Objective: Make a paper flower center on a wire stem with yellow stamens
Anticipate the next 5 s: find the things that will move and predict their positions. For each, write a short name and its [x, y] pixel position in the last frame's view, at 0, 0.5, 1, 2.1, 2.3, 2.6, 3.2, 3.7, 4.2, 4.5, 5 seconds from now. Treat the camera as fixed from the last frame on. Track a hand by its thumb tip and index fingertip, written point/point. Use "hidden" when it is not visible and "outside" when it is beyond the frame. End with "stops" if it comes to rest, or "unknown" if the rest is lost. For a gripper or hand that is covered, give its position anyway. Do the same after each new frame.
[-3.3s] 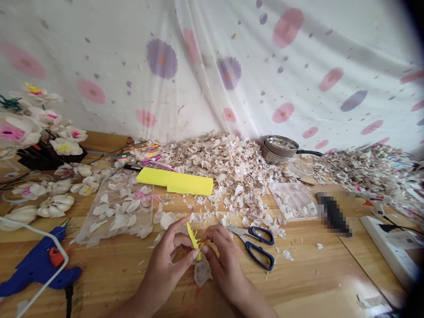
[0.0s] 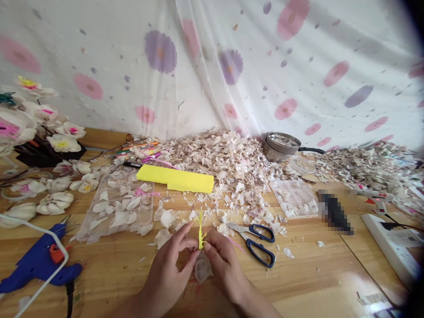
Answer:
left hand: [196, 247]/[190, 222] [198, 238]/[187, 215] [199, 241]/[188, 215] [198, 242]/[189, 219] [198, 243]/[188, 220] [197, 241]/[187, 217] [198, 240]/[187, 217] [198, 243]/[186, 217] stops
right hand: [204, 241]/[205, 256] [203, 245]/[199, 243] [204, 243]/[198, 246] [206, 248]/[210, 264] [205, 248]/[212, 266] [205, 246]/[204, 257] [206, 242]/[200, 249] [207, 246]/[202, 257] [208, 245]/[206, 264] [210, 252]/[209, 262] [209, 244]/[205, 255]

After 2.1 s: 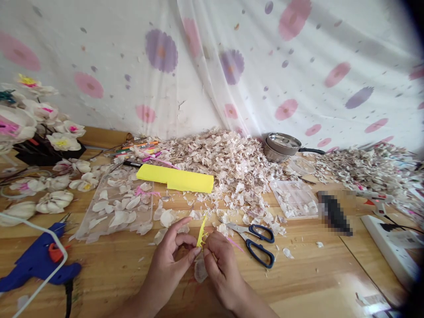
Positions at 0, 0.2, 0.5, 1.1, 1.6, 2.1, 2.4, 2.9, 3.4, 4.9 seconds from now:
right hand: [205, 248]/[210, 264] [205, 248]/[212, 266] [204, 246]/[203, 257] [206, 243]/[199, 249] [207, 246]/[202, 257] [207, 245]/[206, 264] [209, 252]/[208, 262] [208, 244]/[205, 255] [213, 238]/[209, 247] [201, 251]/[202, 255]

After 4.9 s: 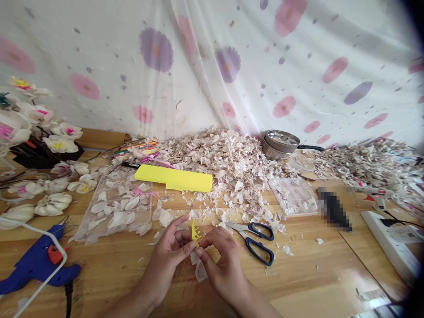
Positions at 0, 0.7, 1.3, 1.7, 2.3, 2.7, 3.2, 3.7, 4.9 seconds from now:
right hand: [200, 249]/[201, 254] [202, 244]/[192, 249] [204, 246]/[198, 253] [199, 241]/[200, 251] [204, 239]/[206, 253] [201, 244]/[195, 249] [205, 246]/[203, 253] [203, 244]/[197, 250] unknown

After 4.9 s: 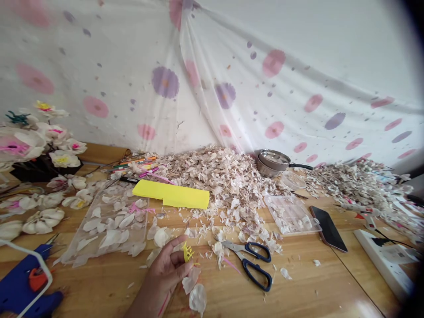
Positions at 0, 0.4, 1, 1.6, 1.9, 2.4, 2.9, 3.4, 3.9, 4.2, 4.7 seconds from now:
left hand: [190, 260]/[185, 237] [192, 260]/[186, 237] [192, 263]/[189, 240] [196, 265]/[190, 240] [196, 268]/[191, 241] [193, 265]/[185, 238] [194, 261]/[185, 237] [193, 263]/[186, 238] [193, 264]/[186, 238] [193, 263]/[187, 238] [195, 269]/[188, 241]

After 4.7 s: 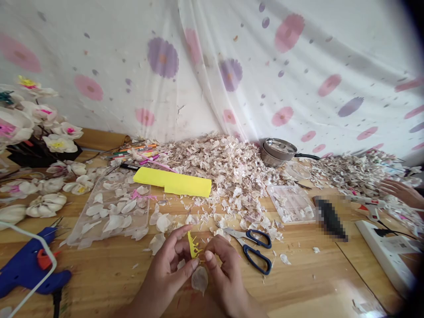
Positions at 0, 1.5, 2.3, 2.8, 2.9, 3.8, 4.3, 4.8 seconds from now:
yellow fringed paper strip: [193, 246] [193, 244] [195, 249] [193, 246] [193, 247] [194, 241] [129, 204] [109, 189]
left hand: [197, 254]/[190, 227] [196, 254]/[190, 226] [197, 255]/[190, 227] [197, 253]/[188, 226] [198, 253]/[188, 225] [191, 255]/[191, 236] [127, 212]/[116, 186] [103, 188]/[107, 187]
right hand: [205, 254]/[204, 266] [212, 267]/[205, 261] [205, 256]/[211, 277] [205, 256]/[204, 270] [205, 254]/[205, 269] [198, 261]/[201, 270] [165, 197]/[166, 193] [140, 199]/[144, 190]

